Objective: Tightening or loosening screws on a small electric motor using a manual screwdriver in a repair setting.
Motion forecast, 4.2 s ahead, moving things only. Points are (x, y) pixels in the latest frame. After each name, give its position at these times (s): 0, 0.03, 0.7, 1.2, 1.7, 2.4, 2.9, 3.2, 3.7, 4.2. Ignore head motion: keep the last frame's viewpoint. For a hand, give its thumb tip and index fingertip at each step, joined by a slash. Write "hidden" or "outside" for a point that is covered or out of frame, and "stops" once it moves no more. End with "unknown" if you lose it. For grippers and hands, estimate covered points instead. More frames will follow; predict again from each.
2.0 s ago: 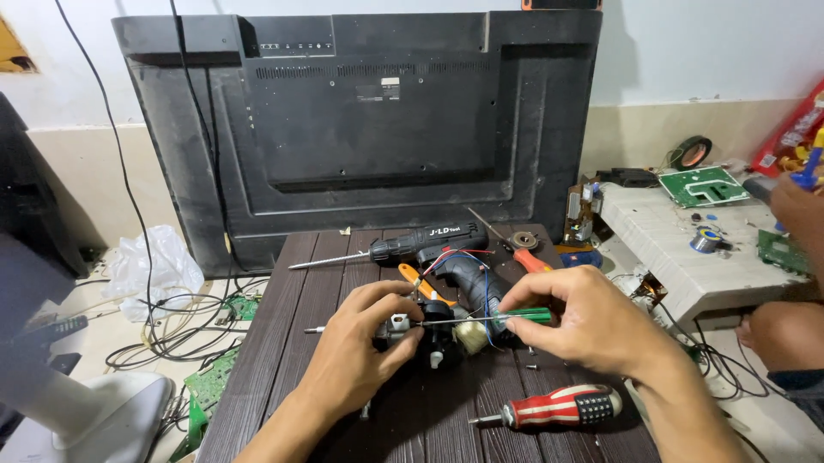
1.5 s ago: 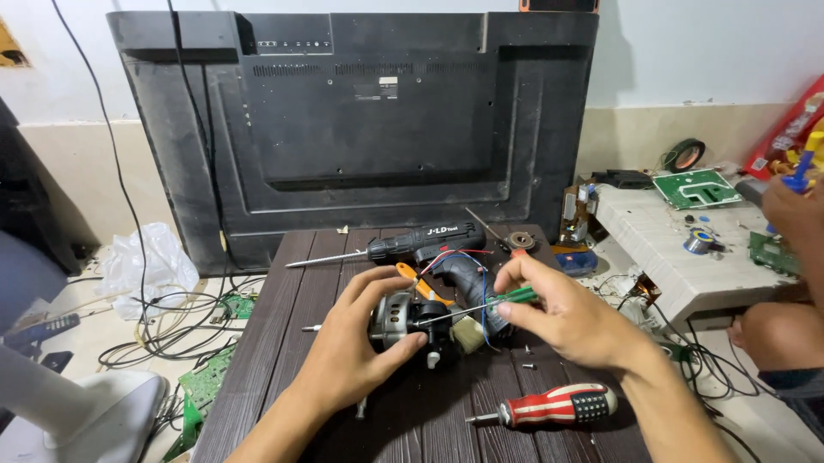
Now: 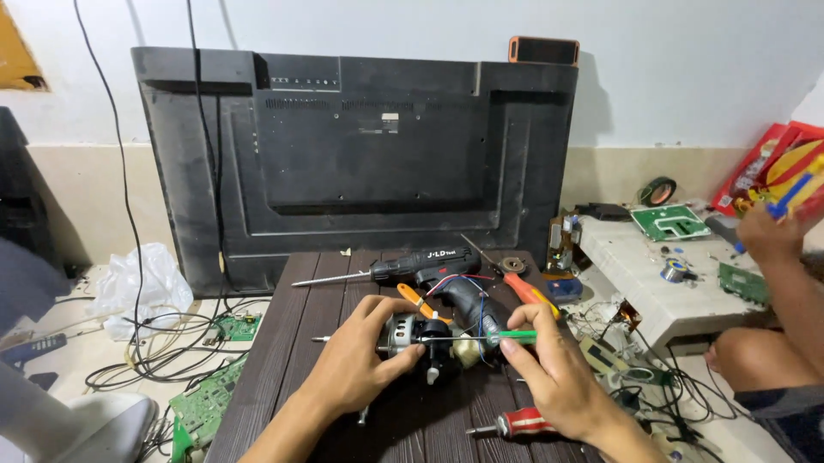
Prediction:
green-handled screwdriver: (497, 337) (497, 337) (495, 347) (496, 344) (496, 345) (491, 344) (487, 351) (486, 348) (486, 343) (488, 351)
right hand: (509, 345)/(509, 332) (509, 345)/(509, 335) (508, 355)/(510, 344) (503, 360)/(510, 343) (501, 358)/(509, 333) (501, 356)/(505, 337) (497, 353)/(505, 360) (493, 358)/(501, 349) (491, 347)/(502, 358) (494, 358)/(490, 366)

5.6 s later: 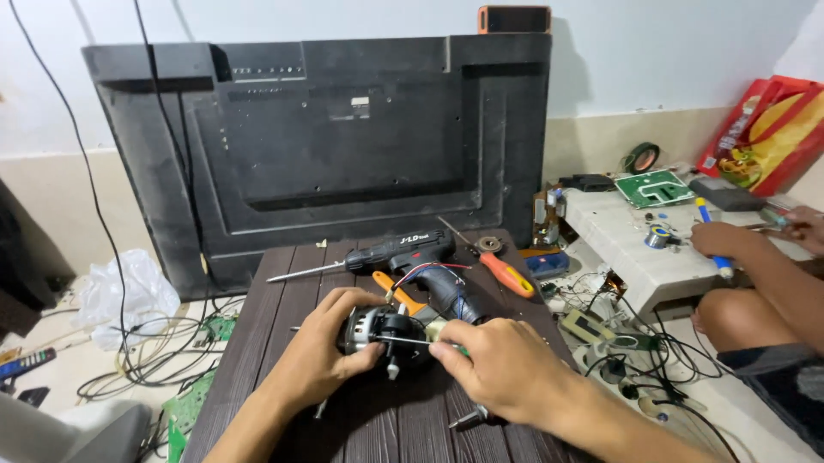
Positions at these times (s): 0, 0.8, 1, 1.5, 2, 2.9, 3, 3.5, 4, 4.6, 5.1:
small electric motor with wires: (379, 334) (357, 336) (358, 340) (352, 336) (326, 307) (334, 321) (339, 323) (353, 338) (374, 338) stops
green-handled screwdriver: (447, 346) (463, 321) (463, 316) (475, 328) (486, 337) (400, 284) (406, 291) (425, 318) (425, 311) (416, 324) (418, 319)
left hand: (376, 352)/(381, 304) (342, 366)/(368, 302) (369, 385)/(368, 303) (370, 367)/(359, 305) (328, 329)/(305, 274) (365, 380)/(335, 272) (364, 384)/(343, 279) (354, 374)/(351, 290) (343, 395)/(373, 292) (362, 328)/(374, 291) (342, 322)/(366, 289)
right hand: (443, 344)/(451, 353) (461, 324)/(474, 323) (459, 322)/(462, 322) (496, 300)/(482, 302) (502, 363)/(500, 358) (369, 302)/(362, 295) (375, 307)/(366, 298) (399, 328)/(386, 321) (401, 316)/(390, 308) (391, 322)/(376, 317) (392, 326)/(381, 316)

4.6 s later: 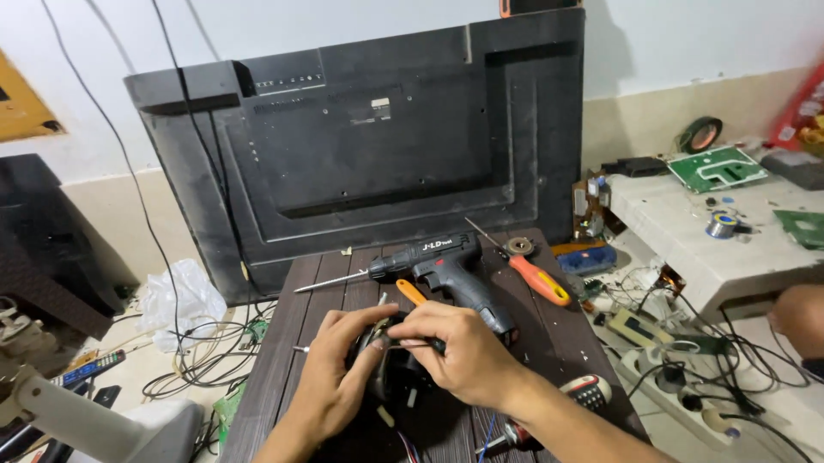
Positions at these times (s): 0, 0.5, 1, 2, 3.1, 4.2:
small electric motor with wires: (391, 364) (389, 365) (386, 372) (382, 364) (377, 367) (375, 362)
left hand: (380, 348)/(392, 309) (360, 343)/(383, 308) (364, 348)/(383, 326) (385, 367)/(390, 337) (382, 357)/(387, 334) (380, 358)/(385, 339)
right hand: (408, 342)/(393, 338) (412, 345)/(400, 334) (409, 354)/(397, 343) (404, 354)/(401, 347) (401, 348)/(403, 353) (414, 357)/(395, 357)

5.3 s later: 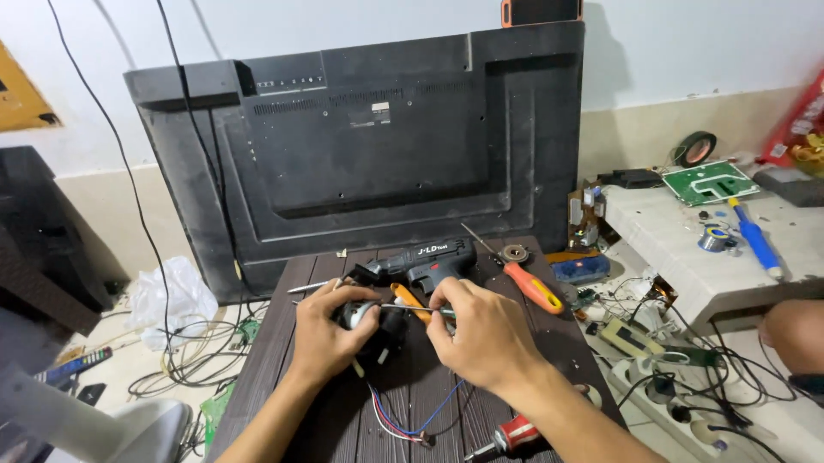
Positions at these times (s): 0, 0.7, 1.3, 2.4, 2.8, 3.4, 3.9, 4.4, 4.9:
green-handled screwdriver: (445, 313) (447, 318) (451, 316) (436, 290) stops
left hand: (376, 314)/(375, 299) (382, 309)/(381, 295) (381, 309)/(380, 295) (348, 283)/(369, 283) stops
right hand: (438, 315)/(440, 308) (437, 320)/(438, 320) (439, 318)/(440, 318) (438, 300)/(434, 290) (433, 291)/(447, 292) (437, 294)/(450, 284) (434, 284)/(453, 301) (429, 296)/(445, 283) (428, 290)/(454, 306)

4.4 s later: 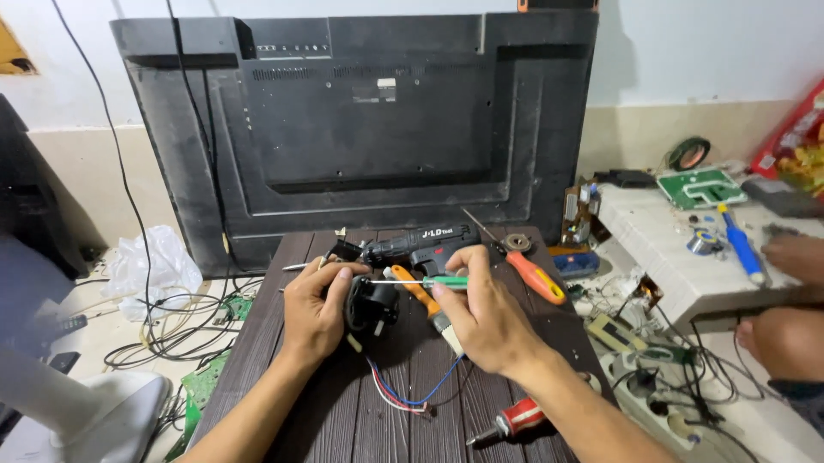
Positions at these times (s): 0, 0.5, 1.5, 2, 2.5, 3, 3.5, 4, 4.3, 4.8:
small electric motor with wires: (366, 305) (366, 303) (366, 309) (365, 310) (368, 315) (369, 328) (369, 322) (375, 310) stops
green-handled screwdriver: (436, 282) (435, 286) (434, 300) (438, 302) (415, 316) (402, 318) (402, 315) (536, 313) (538, 331) (514, 313)
left hand: (347, 268)/(369, 267) (349, 268)/(369, 269) (356, 276)/(368, 274) (355, 278)/(368, 278) (359, 287)/(375, 285) (359, 297)/(374, 291) (364, 303)/(377, 291) (364, 280)/(377, 280) (369, 294)/(371, 279) (366, 348)/(382, 280)
right hand: (432, 285)/(447, 273) (431, 279)/(455, 297) (428, 305)/(442, 305) (428, 306)/(438, 307) (423, 316)/(416, 340) (411, 322)/(427, 330) (414, 315)/(434, 344) (513, 327)/(508, 329) (530, 357)/(531, 344) (491, 323)/(486, 319)

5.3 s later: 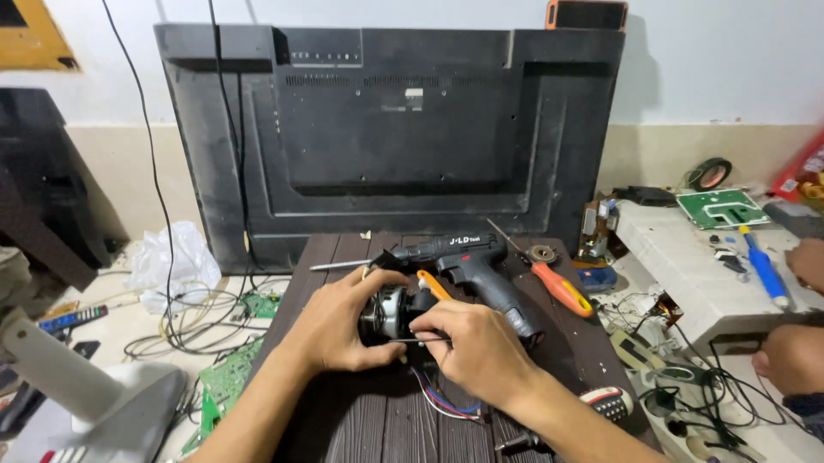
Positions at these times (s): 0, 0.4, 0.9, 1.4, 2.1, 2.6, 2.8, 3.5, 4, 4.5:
green-handled screwdriver: (440, 340) (437, 337) (439, 338) (436, 334) (441, 321) (447, 313) (438, 322) (436, 320) (438, 320) (478, 315)
left hand: (394, 352)/(404, 282) (399, 348)/(404, 278) (398, 345)/(405, 280) (401, 345)/(407, 280) (405, 345)/(407, 281) (405, 337)/(405, 276) (406, 335)/(405, 272) (406, 335)/(403, 275) (406, 334)/(405, 276) (408, 351)/(404, 271)
right hand: (427, 335)/(418, 327) (424, 335)/(414, 327) (419, 335)/(419, 328) (420, 336)/(424, 329) (418, 335)/(443, 317) (463, 322)/(456, 311) (457, 324)/(449, 319) (440, 322)/(454, 318) (442, 324)/(455, 321) (471, 328)/(468, 316)

